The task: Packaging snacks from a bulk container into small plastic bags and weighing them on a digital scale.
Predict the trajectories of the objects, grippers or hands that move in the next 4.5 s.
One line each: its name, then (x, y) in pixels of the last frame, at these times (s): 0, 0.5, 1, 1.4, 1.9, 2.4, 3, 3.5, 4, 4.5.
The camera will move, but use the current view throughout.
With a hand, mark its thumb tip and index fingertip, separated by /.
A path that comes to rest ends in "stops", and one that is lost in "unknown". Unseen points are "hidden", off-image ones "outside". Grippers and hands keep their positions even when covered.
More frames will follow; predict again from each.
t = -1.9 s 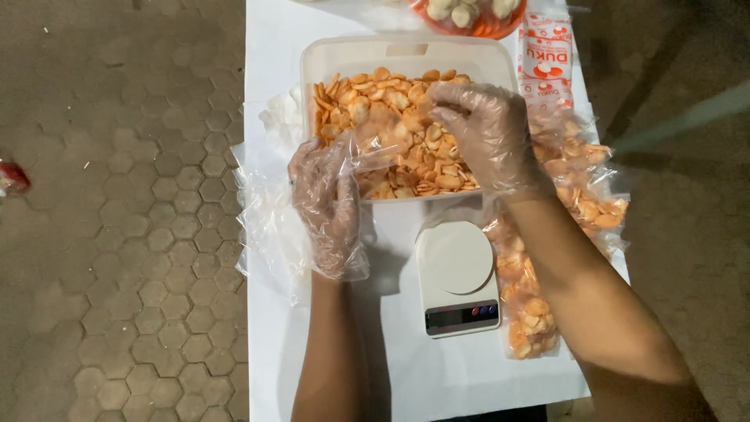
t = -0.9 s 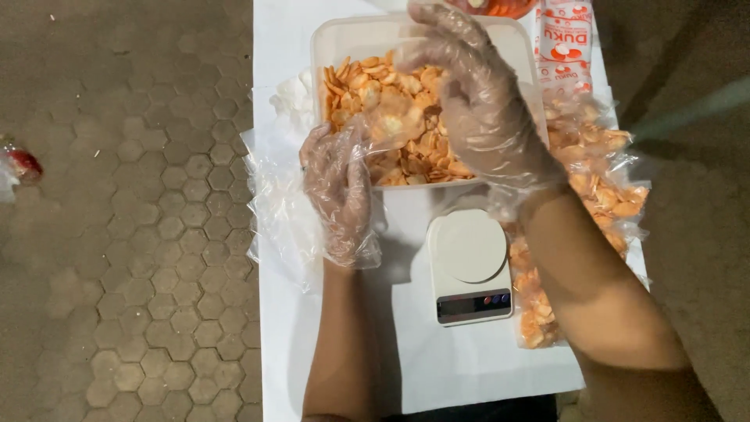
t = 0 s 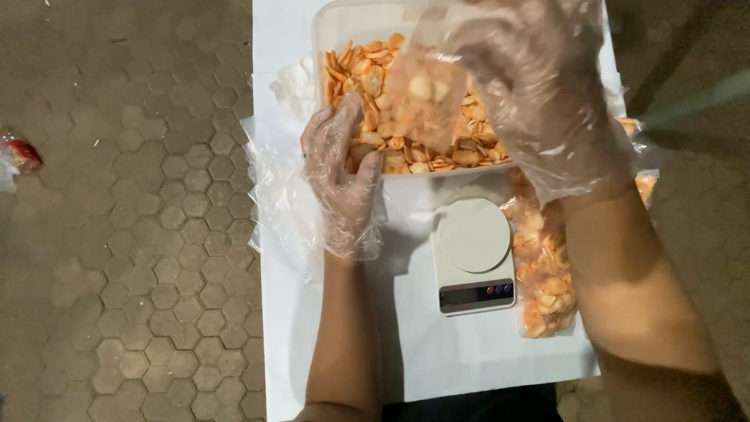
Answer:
small clear bag of orange crackers: (424, 91) (401, 107) (410, 118) (417, 124) (409, 122) (420, 121) (421, 118) (448, 117) (608, 255) (535, 263)
pinch of orange crackers: hidden hidden hidden hidden (447, 114) (476, 37) hidden hidden hidden hidden
left hand: (376, 150)/(351, 109) (375, 144)/(335, 102) (371, 135)/(373, 134) (369, 134)/(371, 133) (364, 131)/(364, 132) (365, 131)/(365, 133) (365, 131)/(365, 136) (352, 150)/(362, 111) (518, 256)/(503, 144) (530, 285)/(522, 261)
right hand: (460, 38)/(456, 48) (434, 91)/(416, 85) (446, 91)/(436, 68) (463, 64)/(452, 72) (433, 130)/(437, 129) (474, 38)/(505, 12) (458, 96)/(484, 52) (498, 104)/(564, 55) (666, 238)/(686, 220) (591, 323)/(610, 246)

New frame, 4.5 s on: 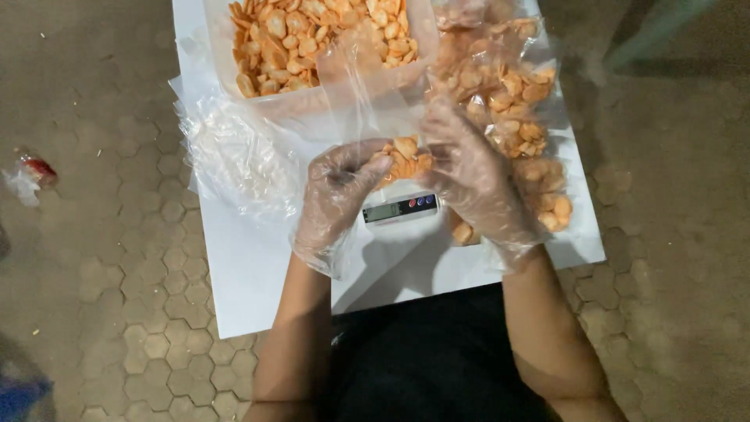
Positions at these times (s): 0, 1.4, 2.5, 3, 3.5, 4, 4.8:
small clear bag of orange crackers: (387, 135) (394, 147) (394, 147) (398, 145) (416, 169) (545, 225) (520, 171)
left hand: (393, 160)/(389, 143) (289, 147)/(317, 171) (306, 143)/(330, 165) (383, 137)/(375, 132) (402, 173)/(394, 170) (498, 234)/(502, 224) (512, 188)/(505, 173)
right hand: (425, 172)/(438, 101) (574, 126)/(590, 116) (570, 127)/(602, 107) (566, 136)/(570, 127) (668, 142)/(670, 132) (644, 261)/(642, 222) (584, 173)/(601, 85)

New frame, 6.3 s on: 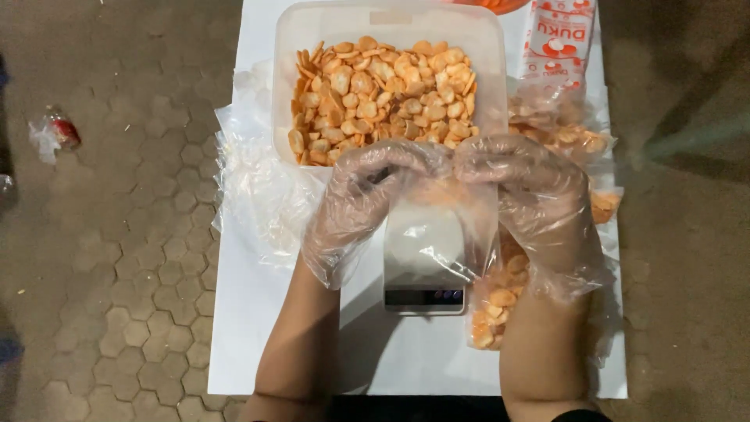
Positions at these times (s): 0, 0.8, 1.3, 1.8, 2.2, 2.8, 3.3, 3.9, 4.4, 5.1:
small clear bag of orange crackers: (445, 205) (442, 165) (450, 153) (459, 167) (460, 177) (453, 173) (446, 170) (445, 169) (445, 162) (593, 264)
left hand: (396, 187)/(424, 172) (396, 172)/(401, 196) (437, 170)/(436, 129) (430, 182)/(438, 167) (453, 199)/(452, 149) (432, 172)/(428, 166) (423, 168)/(416, 163) (439, 150)/(423, 159) (428, 169)/(430, 147) (346, 140)/(368, 143)
right hand: (472, 183)/(472, 178) (500, 166)/(491, 112) (452, 176)/(479, 118) (560, 161)/(428, 148) (470, 174)/(456, 146) (441, 185)/(451, 140) (473, 157)/(474, 144) (488, 159)/(473, 155) (454, 187)/(450, 165) (638, 294)/(637, 250)

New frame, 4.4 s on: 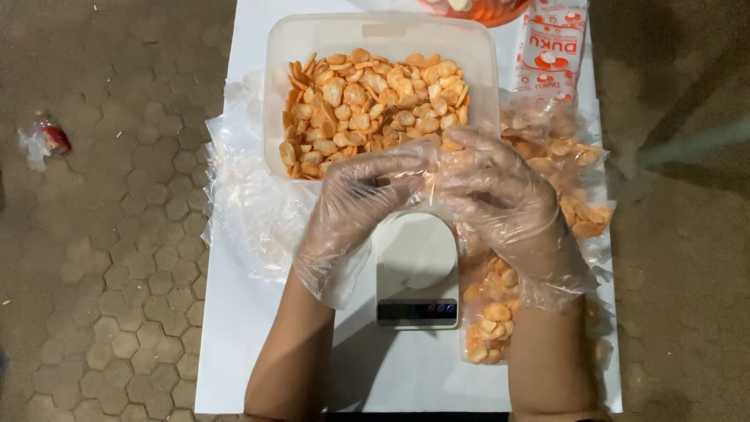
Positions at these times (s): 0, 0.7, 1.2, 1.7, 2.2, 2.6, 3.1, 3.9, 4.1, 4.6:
small clear bag of orange crackers: (436, 178) (586, 292) (523, 385) (505, 359) (499, 359) stops
left hand: (419, 187)/(420, 164) (332, 163)/(356, 164) (178, 347)/(227, 197) (206, 293)/(212, 280) (233, 291)/(215, 270) (268, 269)/(253, 267) (198, 278)/(220, 262) (245, 246)/(236, 238) (244, 244)/(236, 240) (233, 200)/(217, 193)
right hand: (445, 205)/(441, 183) (630, 316)/(629, 269) (551, 406)/(552, 371) (532, 359)/(548, 354) (557, 378)/(559, 374) (448, 401)/(442, 398) (291, 339)/(280, 330) (277, 270)/(285, 267) (274, 273)/(290, 274) (272, 275)/(287, 273)

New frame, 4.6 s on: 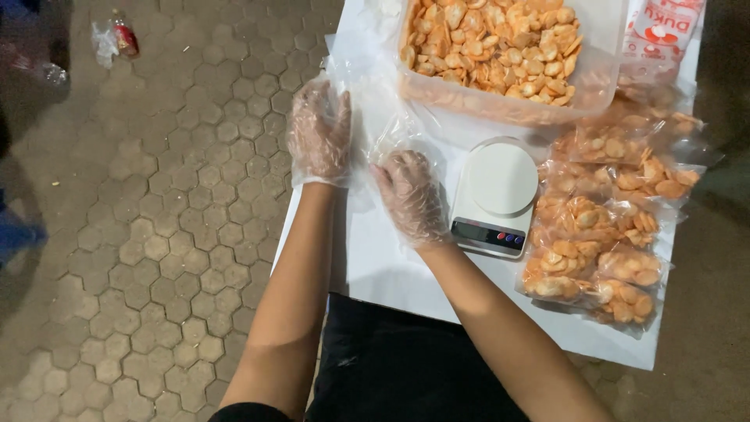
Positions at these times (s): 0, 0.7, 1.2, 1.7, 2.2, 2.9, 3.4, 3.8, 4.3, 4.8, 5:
empty clear plastic bag: hidden (382, 109) (395, 119) (422, 129) (442, 123) (438, 131) (445, 143) (496, 157) (632, 245) (620, 200) (631, 148)
empty clear plastic bag: hidden hidden hidden hidden hidden hidden (397, 167) (402, 151) (389, 147) hidden hidden
left hand: (346, 93)/(330, 86) (355, 73)/(349, 76) (362, 71)/(360, 72) (420, 110)/(411, 98) (411, 105)/(418, 101) (409, 105)/(410, 113) (426, 117)/(425, 122) (383, 88)/(386, 97) (354, 85)/(355, 98) (482, 133)/(488, 113) (602, 110)/(607, 92)
right hand: (372, 167)/(385, 168) (381, 164)/(394, 146) (411, 161)/(440, 134) (451, 100)/(466, 88) (480, 105)/(489, 100) (473, 110)/(485, 103) (480, 155)/(482, 144) (598, 156)/(587, 146) (738, 232)/(733, 229) (716, 166)/(716, 158) (694, 107)/(702, 98)

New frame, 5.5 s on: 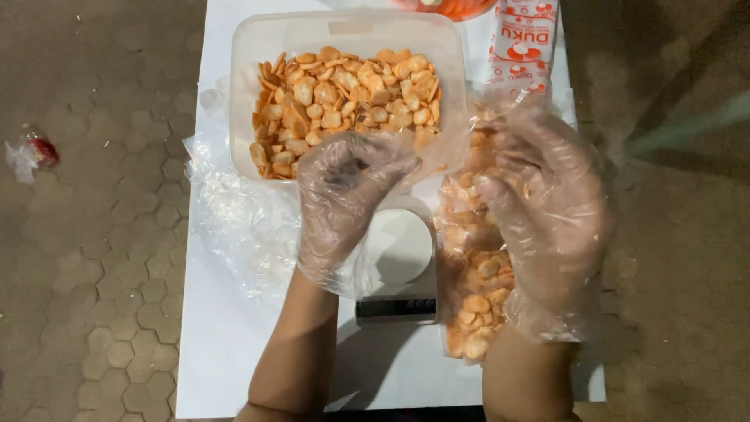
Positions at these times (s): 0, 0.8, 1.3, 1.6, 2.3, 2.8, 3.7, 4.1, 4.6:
empty clear plastic bag: (428, 182) (435, 244) (438, 263) (411, 258) (402, 244) (425, 221) (461, 185) (456, 193) (455, 171)
left hand: (412, 163)/(386, 170) (445, 209)/(453, 150) (431, 219)/(414, 220) (419, 201)/(411, 203) (415, 191)/(418, 205) (414, 175)/(424, 163) (401, 174)/(402, 163) (408, 178)/(408, 168) (401, 164)/(403, 155)
right hand: (486, 180)/(527, 124) (468, 174)/(467, 169) (461, 175)/(461, 197) (461, 192)/(444, 189) (481, 221)/(478, 201) (491, 230)/(513, 177) (500, 178)/(534, 141) (570, 160)/(579, 150) (492, 171)/(500, 171)

